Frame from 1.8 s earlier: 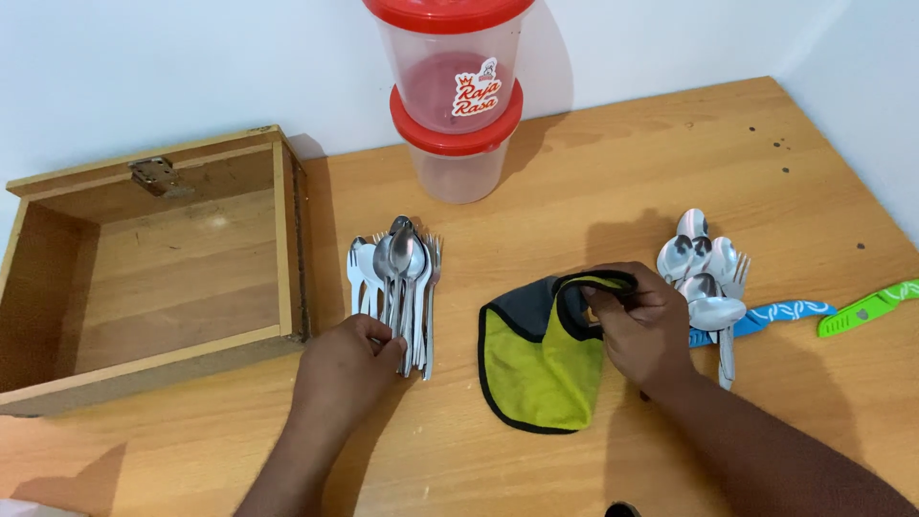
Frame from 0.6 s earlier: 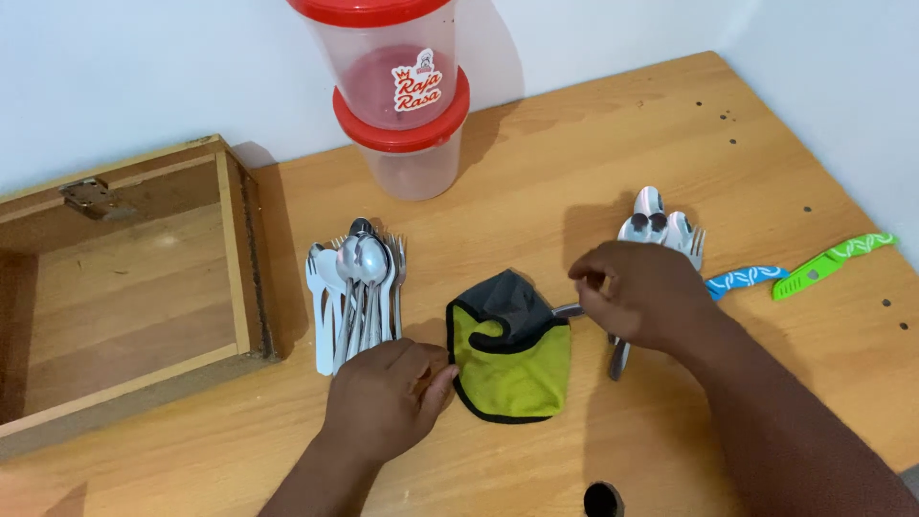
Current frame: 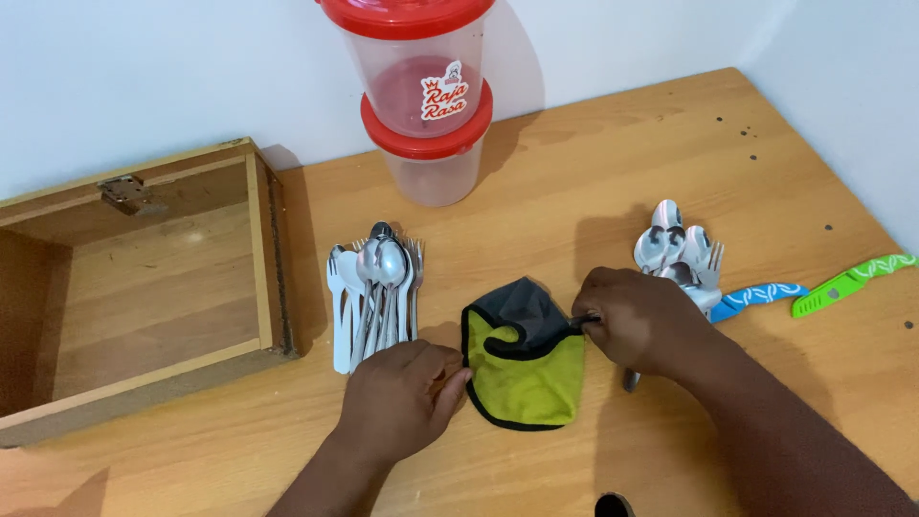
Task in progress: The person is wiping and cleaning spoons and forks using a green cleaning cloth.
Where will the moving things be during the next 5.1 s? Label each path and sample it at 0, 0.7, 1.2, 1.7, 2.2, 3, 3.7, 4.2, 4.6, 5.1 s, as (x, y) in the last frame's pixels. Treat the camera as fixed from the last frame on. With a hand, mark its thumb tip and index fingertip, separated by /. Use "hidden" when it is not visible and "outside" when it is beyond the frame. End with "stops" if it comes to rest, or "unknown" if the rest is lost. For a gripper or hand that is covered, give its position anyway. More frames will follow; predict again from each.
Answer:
metal spoon: (632, 310) (606, 298) (595, 271) (514, 263) (475, 296) (444, 324) (414, 323) (449, 295) (464, 296) (513, 318)
left hand: (461, 373)/(452, 368) (460, 373)/(453, 368) (461, 374)/(457, 366) (473, 382)/(474, 347) (481, 386)/(479, 314) (459, 359)/(467, 328) (452, 352)/(452, 355) (453, 351)/(461, 328) (457, 357)/(470, 328) (473, 377)/(481, 368)
right hand: (594, 324)/(587, 322) (596, 297)/(579, 289) (615, 279)/(628, 277) (596, 295)/(619, 287) (568, 317)/(586, 313) (525, 352)/(529, 341) (515, 372)/(513, 364) (546, 347)/(507, 314) (546, 321)/(529, 302) (562, 309)/(550, 308)

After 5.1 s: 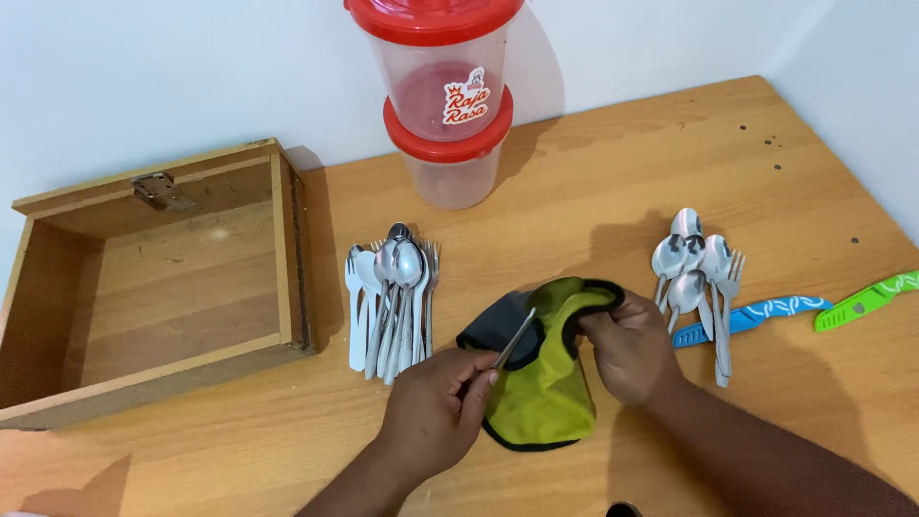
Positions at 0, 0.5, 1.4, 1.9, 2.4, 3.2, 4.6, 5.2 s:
green and grey cleaning cloth: (543, 366) (543, 370) (543, 383) (543, 384) (541, 390) (543, 397) (549, 389) (547, 414)
metal spoon: (528, 319) (543, 335) (575, 307) (578, 305) (580, 308) (569, 315) stops
left hand: (487, 377)/(494, 368) (498, 385)/(506, 365) (500, 406)/(489, 316) (486, 386)/(493, 327) (489, 377)/(502, 353) (501, 393)/(496, 395) (504, 399)/(497, 400) (509, 401)/(500, 405)
right hand: (577, 312)/(565, 310) (582, 312)/(579, 301) (572, 344)/(569, 328) (577, 330)/(575, 315) (572, 337)/(570, 325) (566, 351)/(548, 333) (582, 327)/(575, 311) (549, 369)/(539, 357)

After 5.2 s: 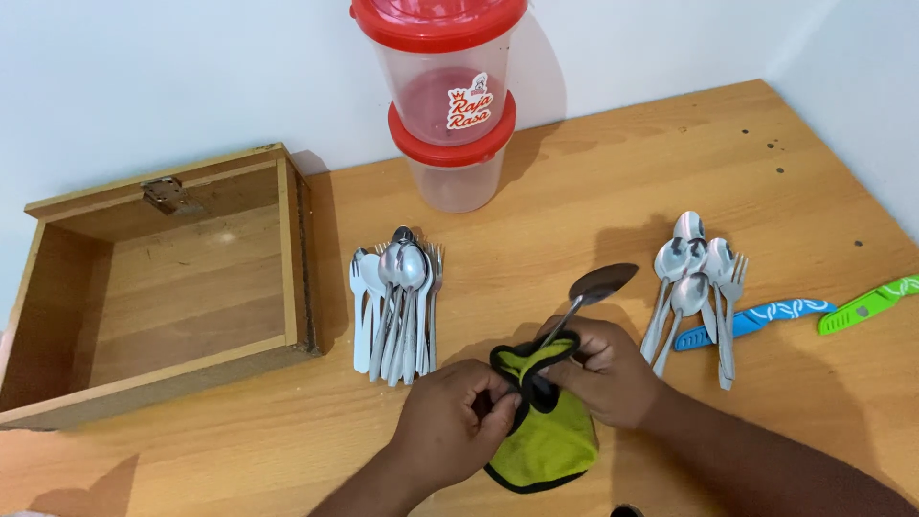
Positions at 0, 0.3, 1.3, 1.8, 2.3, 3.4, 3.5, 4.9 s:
green and grey cleaning cloth: (544, 415) (543, 405) (543, 409) (550, 365) (554, 361) (549, 367) (549, 368) (538, 350)
metal spoon: (566, 317) (580, 294) (575, 324) (554, 326) (558, 322) (541, 346) (541, 346) (394, 287)
left hand: (507, 403)/(498, 407) (495, 390)/(493, 372) (501, 391)/(504, 389) (500, 405)/(493, 412) (502, 403)/(494, 410) (508, 400)/(493, 411) (508, 399)/(493, 413) (390, 341)/(386, 364)
right hand: (548, 371)/(537, 359) (554, 342)/(542, 338) (549, 366)/(539, 349) (592, 296)/(589, 277) (599, 286)/(594, 270) (579, 303)/(577, 300) stops

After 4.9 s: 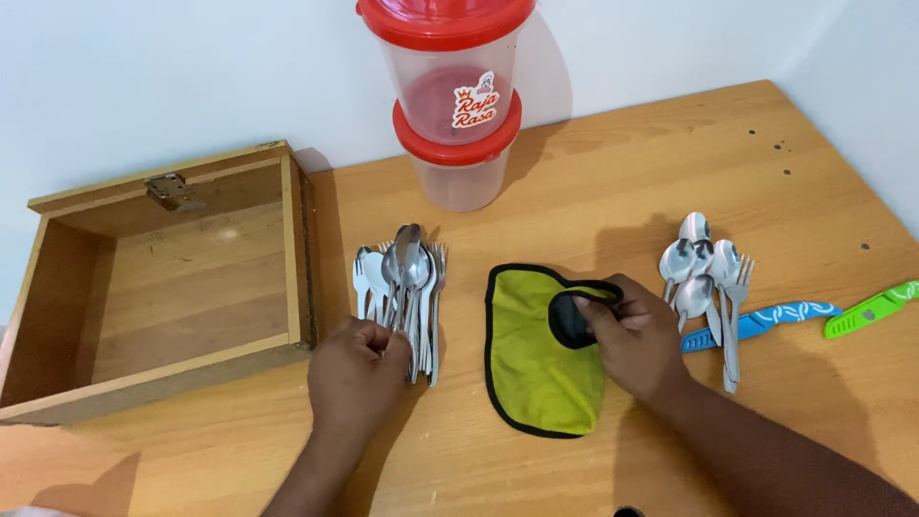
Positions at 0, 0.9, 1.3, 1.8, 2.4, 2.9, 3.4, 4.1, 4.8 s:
metal spoon: (668, 292) (668, 292) (668, 292) (668, 292) (679, 292) (655, 291) (609, 295) (581, 307) (582, 289)
left hand: (397, 341)/(392, 364) (401, 345)/(381, 368) (463, 366)/(456, 341) (491, 373)/(492, 359) (491, 373)/(489, 359) (487, 375)/(486, 360) (485, 373)/(485, 360) (485, 378)/(483, 365) (487, 377)/(488, 369)
right hand: (584, 305)/(582, 305) (566, 329)/(559, 314) (552, 364)/(538, 339) (622, 305)/(631, 303) (667, 303)/(687, 326) (645, 307)/(660, 316) (612, 312)/(620, 317) (591, 315)/(597, 317) (597, 306)/(584, 273)

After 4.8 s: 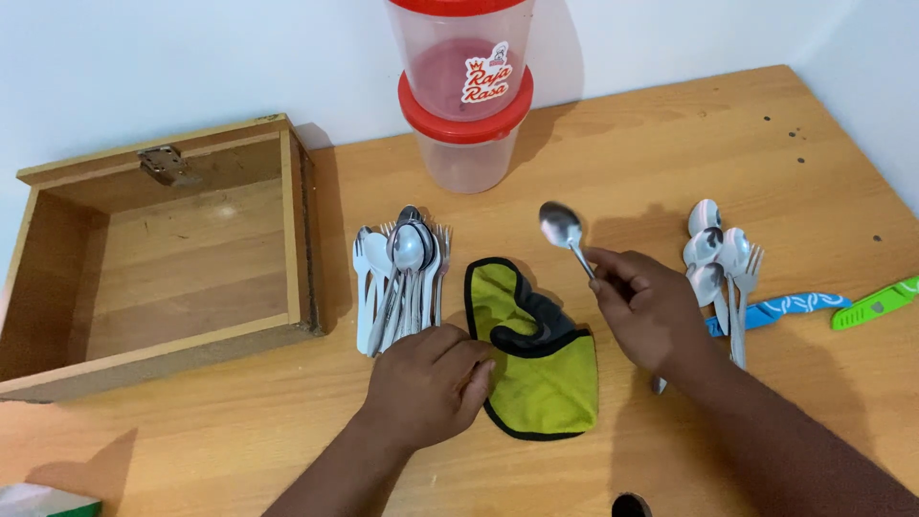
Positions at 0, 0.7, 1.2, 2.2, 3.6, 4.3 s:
metal spoon: (589, 270) (590, 293) (540, 291) (549, 299) (545, 329) (559, 321)
left hand: (487, 360)/(487, 351) (503, 369)/(495, 360) (488, 355)/(488, 352) (495, 366)/(500, 364) (501, 383)/(501, 381) (502, 390)/(499, 393)
right hand: (600, 291)/(588, 257) (577, 322)/(576, 307) (533, 352)/(531, 315) (594, 289)/(574, 297) (582, 312)/(585, 311) (596, 306)/(593, 297)

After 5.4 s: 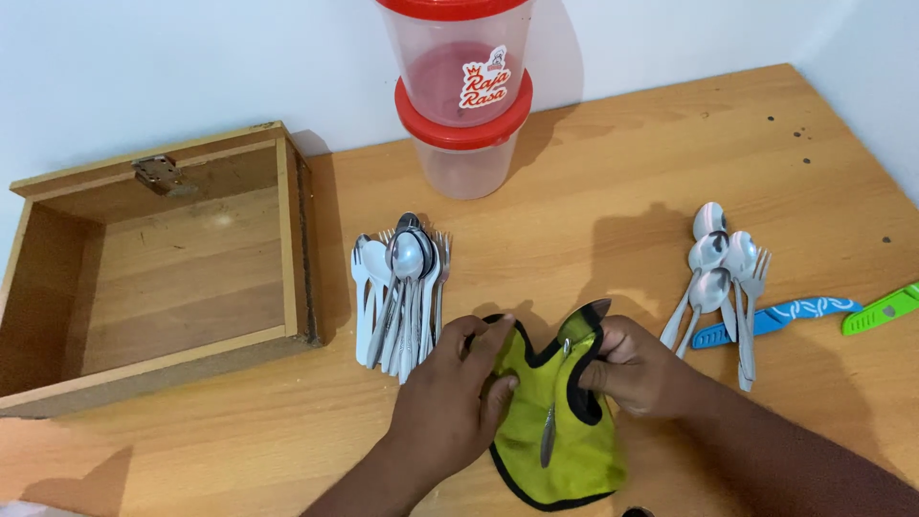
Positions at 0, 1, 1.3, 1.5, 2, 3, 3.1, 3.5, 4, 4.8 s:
metal spoon: (561, 366) (572, 325) (572, 317) (574, 321) (579, 327) (585, 322) (589, 320) (582, 313) (580, 309) (552, 365)
left hand: (507, 382)/(505, 318) (515, 385)/(505, 377) (491, 381)/(513, 348) (492, 390)/(519, 369) (512, 390)/(501, 395) (510, 393)/(506, 387) (507, 391)/(505, 385) (505, 396)/(508, 393) (508, 394)/(503, 397) (512, 384)/(504, 385)
right hand: (575, 380)/(566, 373) (583, 330)/(577, 323) (583, 329)/(575, 313) (579, 337)/(573, 318) (563, 371)/(555, 357) (561, 360)/(558, 358) (564, 358)/(563, 359) (596, 323)/(590, 318) (598, 304)/(590, 305) (567, 354)/(563, 351)

